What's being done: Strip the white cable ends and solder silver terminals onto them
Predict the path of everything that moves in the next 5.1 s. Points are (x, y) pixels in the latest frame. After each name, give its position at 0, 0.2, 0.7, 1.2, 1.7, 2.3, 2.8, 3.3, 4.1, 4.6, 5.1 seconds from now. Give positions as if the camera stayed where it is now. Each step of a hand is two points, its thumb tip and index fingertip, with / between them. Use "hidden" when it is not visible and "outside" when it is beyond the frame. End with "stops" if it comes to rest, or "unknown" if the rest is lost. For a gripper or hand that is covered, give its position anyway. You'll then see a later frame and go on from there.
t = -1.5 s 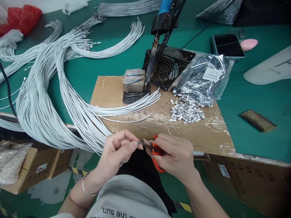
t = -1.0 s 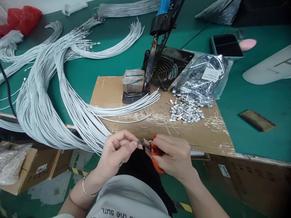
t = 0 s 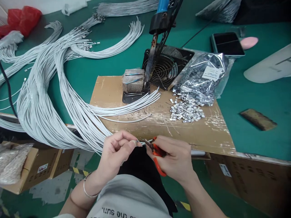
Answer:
orange-handled scissors: (156, 153) (155, 152) (154, 152) (155, 152) (151, 152) (171, 157) (159, 159) (159, 157) (158, 158) (158, 155) (188, 141)
left hand: (135, 139)/(136, 144) (136, 139)/(136, 146) (136, 140)/(136, 147) (137, 141)/(137, 146) (137, 141)/(138, 145) (137, 139)/(138, 145) (138, 142)/(140, 139) (137, 143)/(141, 138) (135, 141)/(143, 137) (138, 140)/(145, 135) (131, 136)/(135, 137)
right hand: (150, 143)/(164, 159) (149, 142)/(162, 159) (148, 142)/(162, 158) (149, 140)/(162, 158) (148, 140)/(157, 157) (154, 140)/(166, 159) (154, 146)/(168, 166) (155, 146)/(168, 164) (155, 148)/(170, 164) (154, 146)/(164, 163) (172, 128)/(182, 147)

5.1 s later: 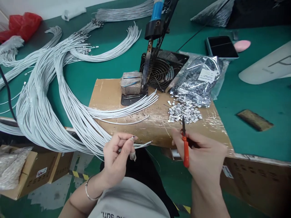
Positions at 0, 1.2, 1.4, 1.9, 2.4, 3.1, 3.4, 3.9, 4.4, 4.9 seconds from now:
orange-handled scissors: (185, 142) (196, 146) (204, 146) (204, 146) (208, 149) (204, 150) (205, 155) (175, 155) (168, 153) (198, 136)
few white cables: (127, 145) (134, 151) (129, 147) (129, 147) (129, 147) hidden hidden hidden hidden hidden
few white cables: hidden hidden hidden (119, 114) (119, 118) (126, 136) (130, 139) (128, 142) (128, 143) (123, 142)
left hand: (129, 139)/(133, 140) (147, 150)/(154, 149) (122, 128)/(127, 123) (115, 116)/(118, 117) (120, 118)/(115, 115) (129, 138)/(130, 139) (140, 138)/(142, 140) (139, 144)/(135, 147) (138, 143)/(135, 148) (133, 140)/(133, 148)
right hand: (170, 130)/(179, 148) (173, 132)/(177, 143) (181, 133)/(183, 143) (182, 132)/(184, 143) (184, 132)/(187, 146) (182, 134)/(185, 149) (177, 138)/(180, 147) (147, 142)/(148, 143) (142, 140)/(143, 146) (162, 125)/(165, 139)

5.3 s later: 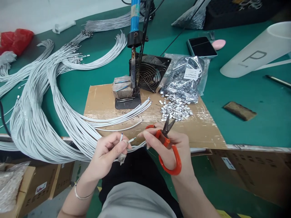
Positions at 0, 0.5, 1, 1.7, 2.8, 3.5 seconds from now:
orange-handled scissors: (166, 143) (163, 151) (163, 154) (177, 145) (153, 151) (173, 142)
left hand: (126, 140)/(128, 147) (127, 143)/(128, 149) (129, 143)/(130, 150) (129, 138)/(124, 142) (132, 145)/(130, 147) (128, 144)/(133, 146)
right hand: (143, 132)/(141, 140) (138, 140)/(134, 143) (137, 143)/(135, 144) (151, 132)/(151, 136) (132, 142)/(129, 141) (148, 131)/(151, 140)

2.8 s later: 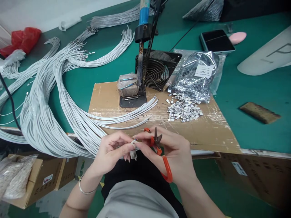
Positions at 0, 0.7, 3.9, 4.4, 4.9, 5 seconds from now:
orange-handled scissors: (159, 152) (182, 143) hidden (206, 151) (189, 144) (179, 137)
bunch of white cables: (129, 116) (129, 116) (129, 116) (134, 127) (139, 138) (141, 139)
left hand: (136, 145)/(134, 146) (133, 143)/(137, 146) (123, 120)/(123, 122) (130, 132)/(123, 135) (142, 141)/(134, 142) (143, 143)/(134, 143)
right hand: (136, 141)/(133, 140) (154, 130)/(157, 140) unknown

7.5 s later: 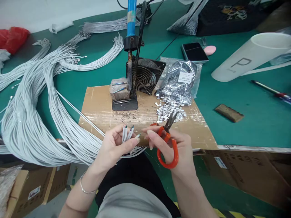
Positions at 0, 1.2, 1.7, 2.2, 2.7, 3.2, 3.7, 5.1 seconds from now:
orange-handled scissors: (166, 139) (156, 153) (158, 155) (159, 153) (165, 146) (164, 150) (167, 155) (168, 151)
bunch of white cables: (125, 139) (124, 138) (125, 140) (126, 140) (126, 139) (129, 144) (130, 146) (130, 147)
left hand: (140, 138)/(130, 141) (134, 138)/(136, 136) (137, 140)/(138, 139) (139, 141)/(139, 140) (138, 139)/(137, 145) (145, 146)/(133, 150) (147, 147)/(137, 152) (143, 146)/(138, 152)
right hand: (147, 131)/(144, 133) (143, 146)/(158, 155) (148, 147)/(165, 156) (148, 143)/(169, 157) (146, 138)/(144, 139) (143, 143)/(141, 143) (146, 144)/(143, 144) (146, 143)/(145, 141)

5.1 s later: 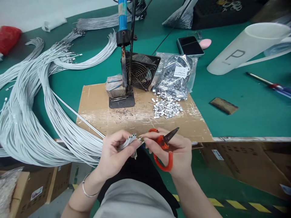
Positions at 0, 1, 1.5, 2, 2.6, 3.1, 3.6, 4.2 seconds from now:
orange-handled scissors: (163, 145) (187, 139) (163, 142) (167, 143) (167, 147) (183, 145) (175, 144) (162, 149)
left hand: (139, 141)/(135, 148) (141, 140)/(144, 144) (141, 140)/(139, 146) (146, 146)/(143, 145) (138, 138)/(142, 137) (139, 137)/(144, 139) (138, 136)/(136, 135) (135, 133)/(139, 137)
right hand: (142, 138)/(140, 137) (161, 130)/(160, 128) (141, 136)/(142, 139) (142, 139)/(145, 144) (144, 142)/(164, 149) (159, 132)/(174, 145) (153, 132)/(163, 144) (144, 141)/(159, 149)

